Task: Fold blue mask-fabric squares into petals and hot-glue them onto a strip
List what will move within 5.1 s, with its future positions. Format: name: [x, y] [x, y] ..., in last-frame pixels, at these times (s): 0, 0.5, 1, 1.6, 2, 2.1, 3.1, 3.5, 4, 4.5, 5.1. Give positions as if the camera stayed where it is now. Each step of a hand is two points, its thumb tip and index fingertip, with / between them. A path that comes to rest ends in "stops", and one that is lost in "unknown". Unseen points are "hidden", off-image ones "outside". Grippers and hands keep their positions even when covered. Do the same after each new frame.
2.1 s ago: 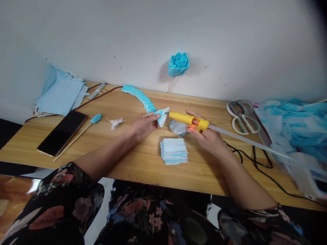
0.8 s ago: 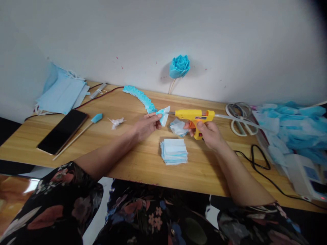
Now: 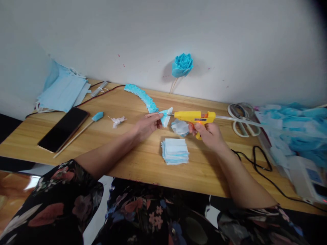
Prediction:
yellow hot glue gun: [196, 118] [197, 118] [198, 117] [198, 120] [198, 119] [197, 119] [196, 120] [197, 121] [215, 109] [209, 116] [212, 116]
right hand: [194, 122]/[190, 132] [195, 122]/[195, 134] [195, 123]/[197, 134] [193, 125]/[190, 130] [195, 124]/[191, 132] [194, 124]/[192, 134] [189, 126]/[190, 130] [190, 127]/[188, 127] [210, 111]/[206, 117] [211, 107]/[210, 117] [175, 104]/[169, 109]

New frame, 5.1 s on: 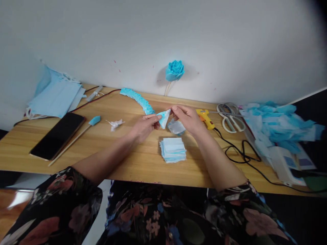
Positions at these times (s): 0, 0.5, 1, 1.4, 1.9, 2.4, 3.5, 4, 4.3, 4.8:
left hand: [163, 115]/[161, 121] [166, 119]/[162, 126] [167, 118]/[165, 119] [161, 111]/[157, 118] [160, 109]/[155, 116] [162, 112]/[158, 115] [162, 112]/[157, 121] [163, 114]/[158, 121] [163, 115]/[158, 121] [167, 121]/[161, 125]
right hand: [171, 105]/[165, 111] [168, 115]/[167, 119] [170, 116]/[169, 119] [176, 104]/[170, 99] [159, 122]/[162, 125] [163, 119]/[171, 124] [161, 119]/[170, 125] [161, 118]/[171, 125] [173, 108]/[169, 114] [168, 113]/[167, 116]

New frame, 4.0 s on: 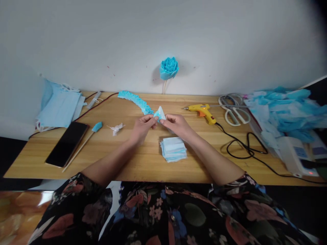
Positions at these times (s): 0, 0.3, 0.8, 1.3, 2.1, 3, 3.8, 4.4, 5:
folded blue mask-fabric petal: [159, 114] [160, 118] [164, 124] [164, 123] [162, 124] [161, 122] stops
left hand: [160, 116]/[157, 122] [161, 116]/[156, 123] [165, 122]/[160, 127] [164, 121]/[160, 125] [162, 123]/[160, 127] [161, 119]/[158, 124] [164, 119]/[160, 123] [163, 120]/[160, 127] [160, 118]/[157, 124]
right hand: [159, 120]/[170, 126] [170, 108]/[167, 114] [166, 115]/[165, 117] [166, 114]/[167, 118] [163, 121]/[160, 120] [167, 115]/[163, 114] [167, 117]/[164, 118] [166, 117]/[162, 118] [166, 117]/[161, 120]

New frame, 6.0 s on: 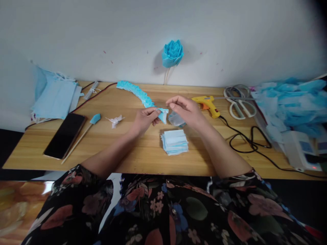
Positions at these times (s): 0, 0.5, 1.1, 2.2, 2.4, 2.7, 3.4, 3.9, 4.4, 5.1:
left hand: [162, 110]/[160, 117] [163, 111]/[162, 118] [165, 112]/[163, 117] [165, 110]/[161, 114] [165, 109]/[161, 114] [165, 110]/[161, 113] [161, 109]/[159, 114] [165, 109]/[162, 114] [164, 109]/[160, 115] [159, 107]/[156, 111]
right hand: [169, 105]/[166, 105] [166, 112]/[166, 111] [166, 113]/[166, 108] [165, 113]/[164, 112] [165, 112]/[165, 110] [167, 112]/[162, 113] [168, 111]/[163, 112] [168, 113]/[163, 112] [165, 116]/[165, 110] [168, 104]/[166, 98]

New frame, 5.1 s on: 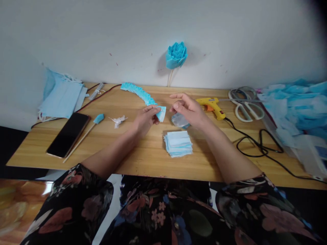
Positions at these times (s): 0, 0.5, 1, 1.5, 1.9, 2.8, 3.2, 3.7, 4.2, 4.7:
left hand: [162, 107]/[159, 111] [165, 106]/[161, 111] [164, 105]/[161, 112] [162, 104]/[159, 109] [164, 107]/[162, 110] [165, 107]/[163, 110] [167, 109]/[165, 111] [166, 109]/[165, 111] [166, 109]/[164, 110] [167, 111]/[167, 111]
right hand: [172, 104]/[169, 99] [165, 111]/[170, 115] [167, 110]/[170, 116] [175, 111]/[169, 98] [167, 116]/[165, 117] [169, 121]/[165, 111] [168, 118]/[164, 118] [168, 116]/[168, 115] [170, 116]/[170, 117] [171, 114]/[172, 114]

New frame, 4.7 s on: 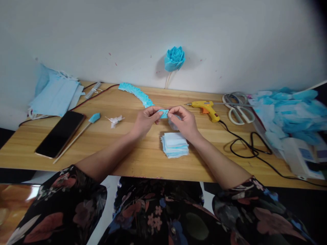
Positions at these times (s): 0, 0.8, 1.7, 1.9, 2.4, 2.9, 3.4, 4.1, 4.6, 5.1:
folded blue mask-fabric petal: [163, 114] [165, 113] [166, 114] [168, 113] [165, 114] [165, 115] [167, 116] [165, 113] [165, 116] [171, 114]
left hand: [165, 112]/[164, 112] [165, 109]/[166, 109] [168, 114]/[162, 113] [170, 116]/[166, 112] [167, 114]/[162, 116] [166, 114]/[161, 118] [169, 114]/[165, 115] [165, 114]/[160, 117] [167, 120]/[165, 121] [173, 123]/[167, 121]
right hand: [168, 114]/[169, 115] [171, 114]/[172, 107] [171, 114]/[171, 108] [173, 113]/[172, 107] [170, 115]/[169, 109] [171, 115]/[168, 105] [170, 117]/[166, 108] [173, 113]/[168, 104] [167, 117]/[163, 111] [175, 111]/[172, 103]

